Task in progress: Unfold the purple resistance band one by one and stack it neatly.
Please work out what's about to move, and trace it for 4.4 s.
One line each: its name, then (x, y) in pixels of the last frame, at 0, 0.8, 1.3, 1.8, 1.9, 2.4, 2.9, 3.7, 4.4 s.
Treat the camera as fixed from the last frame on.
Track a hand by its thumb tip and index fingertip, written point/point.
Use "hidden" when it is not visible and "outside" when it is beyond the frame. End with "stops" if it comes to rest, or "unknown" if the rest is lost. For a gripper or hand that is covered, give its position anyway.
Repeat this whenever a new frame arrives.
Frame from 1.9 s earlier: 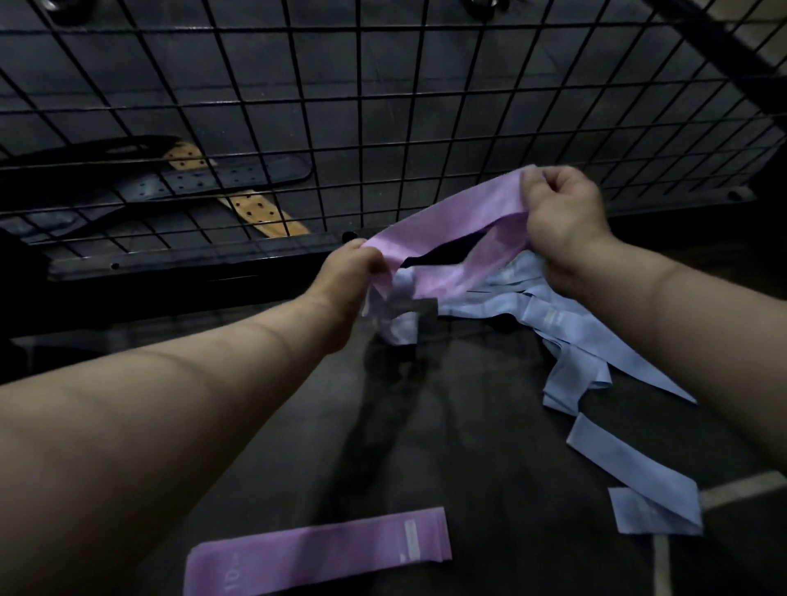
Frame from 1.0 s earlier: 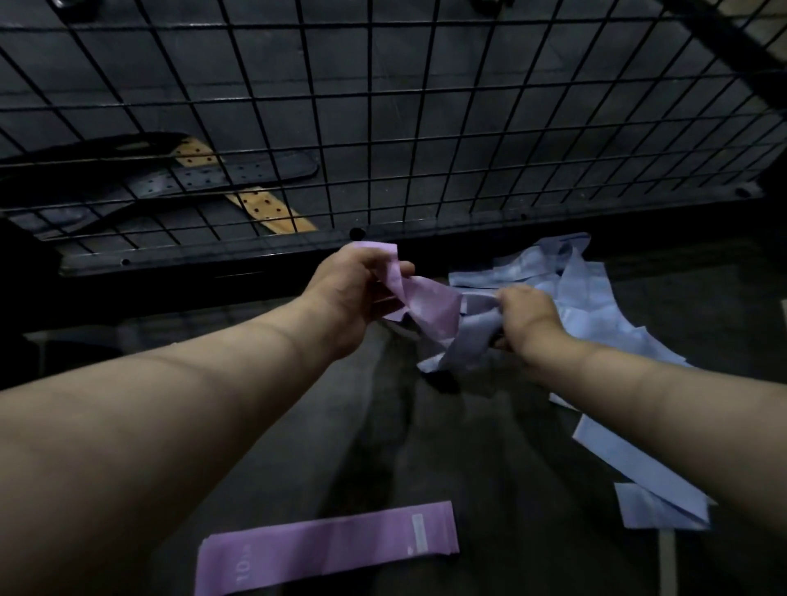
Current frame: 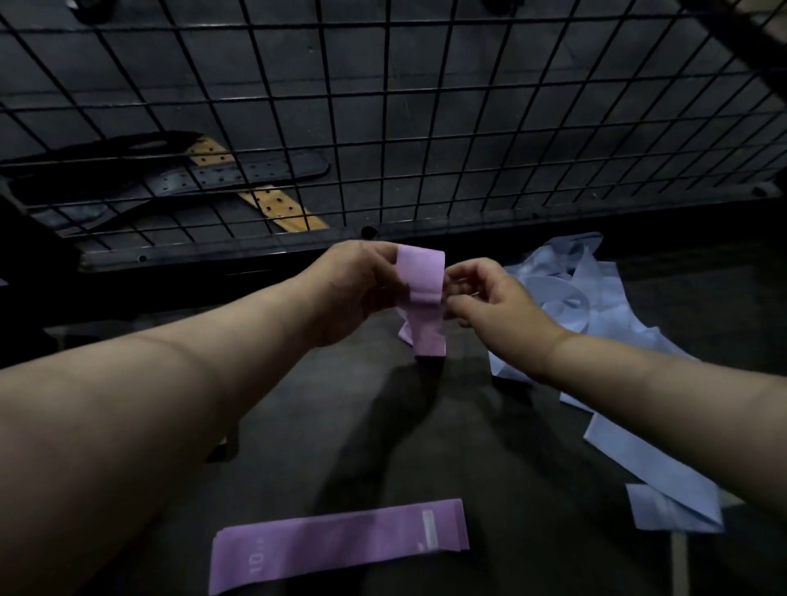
purple resistance band: (423, 299) (443, 285) (494, 241) (451, 282) (450, 287) (429, 280) (448, 280) (414, 297) (400, 315)
left hand: (395, 298)/(428, 271) (390, 300)/(402, 269) (399, 350)/(414, 336) (355, 331)/(390, 343) (353, 329)/(386, 344) (361, 315)/(350, 303) (362, 344)/(355, 327) (311, 299)/(305, 270) (321, 323)/(326, 276)
right hand: (449, 303)/(447, 273) (446, 261)/(431, 253) (524, 93)/(536, 106) (517, 199)/(498, 203) (511, 205)/(490, 211) (515, 220)/(519, 212) (545, 215)/(539, 201) (509, 237)/(508, 226) (502, 285)/(475, 279)

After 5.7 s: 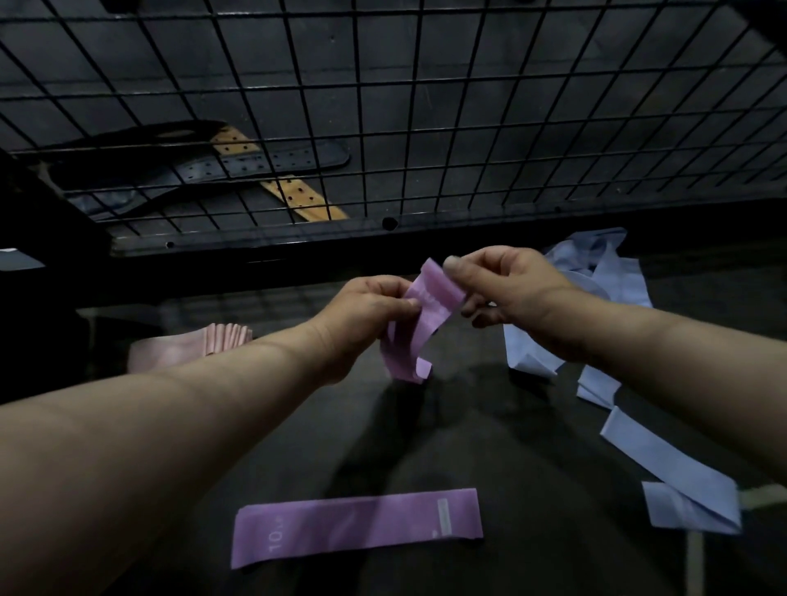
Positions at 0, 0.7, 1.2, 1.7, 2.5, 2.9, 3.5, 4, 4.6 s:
purple resistance band: (418, 317) (436, 308) (376, 317) (369, 387) (394, 386) (401, 361) (353, 468) (365, 531) (368, 522)
left hand: (414, 308)/(428, 308) (443, 287)/(444, 287) (337, 230)/(341, 229) (301, 314)/(308, 309) (399, 342)/(409, 341) (399, 298)/(409, 291) (231, 474)/(236, 467) (254, 550)/(255, 543) (286, 579)/(292, 489)
right hand: (445, 263)/(446, 280) (442, 255)/(457, 246) (416, 387)/(416, 380) (437, 453)/(441, 451) (383, 324)/(391, 314) (392, 378)/(381, 341) (451, 477)/(454, 476) (459, 524)/(461, 491) (443, 557)/(432, 486)

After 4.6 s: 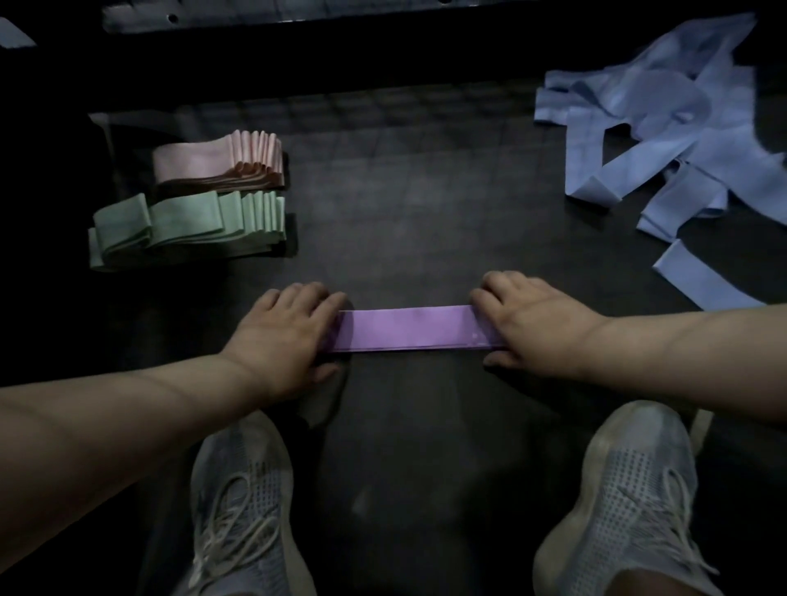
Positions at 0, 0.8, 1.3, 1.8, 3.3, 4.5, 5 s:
purple resistance band: (409, 327) (401, 328) (399, 328) (402, 319) (207, 295) hidden hidden
stack of purple resistance bands: (409, 334) (401, 333) (399, 332) (402, 323) (205, 297) (238, 282) (248, 288)
left hand: (335, 366)/(336, 298) (300, 330)/(282, 333) (303, 332)/(289, 331) (308, 325)/(301, 323) (114, 298)/(95, 295) (231, 275)/(213, 267) (206, 263)/(189, 259)
right hand: (480, 357)/(473, 302) (504, 323)/(521, 326) (491, 331)/(519, 310) (495, 321)/(511, 318) (286, 281)/(291, 291) (256, 306)/(245, 298) (292, 304)/(286, 287)

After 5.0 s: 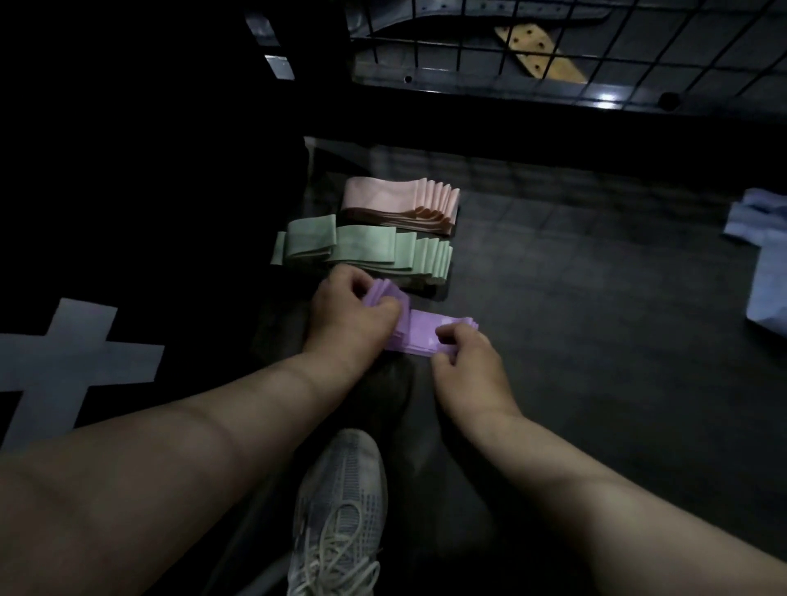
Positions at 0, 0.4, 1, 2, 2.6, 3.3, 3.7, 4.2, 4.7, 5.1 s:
stack of purple resistance bands: (412, 327) (375, 324) (393, 319) (426, 332) (429, 333) (425, 333) (423, 336) (421, 341) (420, 326) (401, 329)
left hand: (386, 295)/(375, 288) (295, 285)/(279, 279) (365, 296)/(353, 287) (381, 336)/(398, 306) (388, 353)/(405, 295) (382, 350)/(387, 303) (386, 321)/(385, 313) (378, 347)/(383, 335) (373, 342)/(378, 321) (356, 337)/(359, 328)
right hand: (442, 352)/(435, 332) (384, 369)/(376, 324) (377, 364)/(375, 320) (440, 339)/(473, 338) (451, 336)/(465, 347) (466, 338)/(479, 334) (462, 338)/(469, 318) (453, 355)/(465, 340) (449, 350)/(453, 326) (432, 343)/(436, 329)

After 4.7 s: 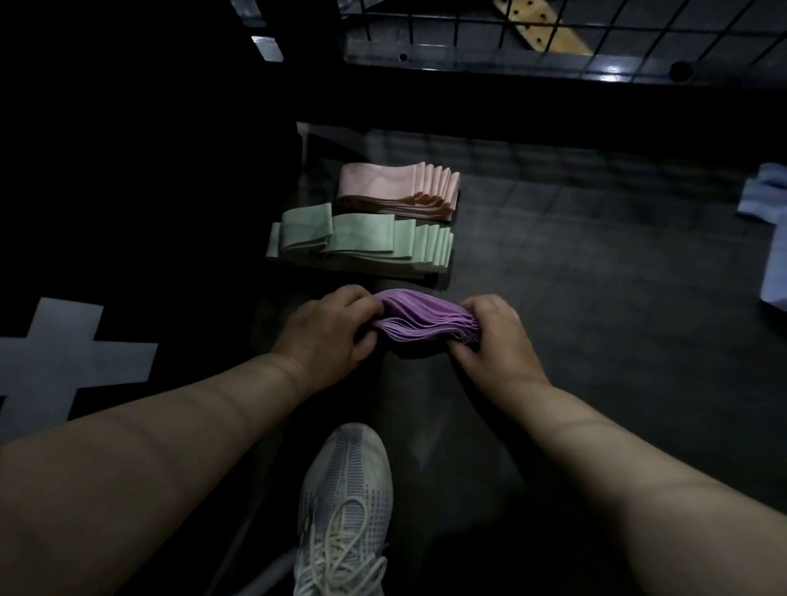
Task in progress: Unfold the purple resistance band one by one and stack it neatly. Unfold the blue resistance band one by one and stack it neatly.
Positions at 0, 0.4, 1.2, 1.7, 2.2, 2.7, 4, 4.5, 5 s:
stack of purple resistance bands: (422, 317) (402, 321) (382, 320) (375, 321) (377, 323) stops
left hand: (374, 334)/(378, 312) (356, 330)/(359, 320) (343, 317)/(342, 297) (350, 343)/(348, 281) (347, 334)/(355, 282) (357, 334)/(359, 277) (575, 308)/(556, 279) (678, 307)/(655, 277) unknown
right hand: (453, 340)/(456, 316) (434, 334)/(438, 319) (420, 321)/(441, 317) (406, 356)/(405, 293) (406, 347)/(404, 299) (408, 346)/(410, 310) (609, 326)/(634, 297) outside unknown

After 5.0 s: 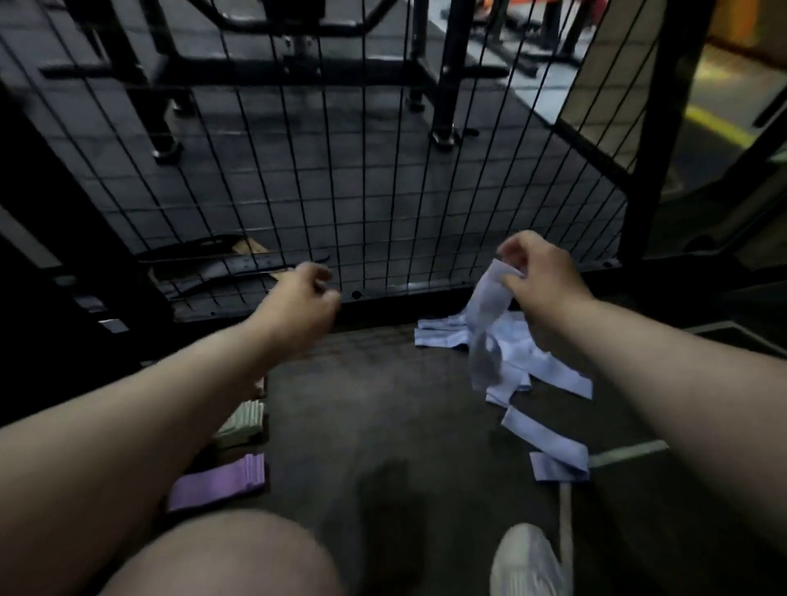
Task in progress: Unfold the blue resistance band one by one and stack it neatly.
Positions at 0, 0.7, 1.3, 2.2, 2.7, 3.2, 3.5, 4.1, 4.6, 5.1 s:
blue resistance band: (487, 322) (420, 342) (470, 289) (413, 396) (364, 443) outside (382, 534) (412, 475) (391, 500) (402, 496)
left hand: (340, 287)/(338, 280) (408, 434)/(413, 432) (283, 303)/(266, 314) (375, 276)/(374, 296) (218, 306)/(226, 326) (233, 416)/(232, 432) (250, 458)/(248, 458) (338, 456)/(341, 461) (320, 490)/(313, 497) (361, 457)/(350, 446)
right hand: (508, 270)/(500, 255) (579, 148)/(584, 112) (640, 211)/(659, 190) (382, 419)/(391, 364) (450, 512)/(456, 520) outside (496, 588)/outside (494, 499)/(496, 506) (500, 461)/(510, 451) (519, 424)/(529, 414)

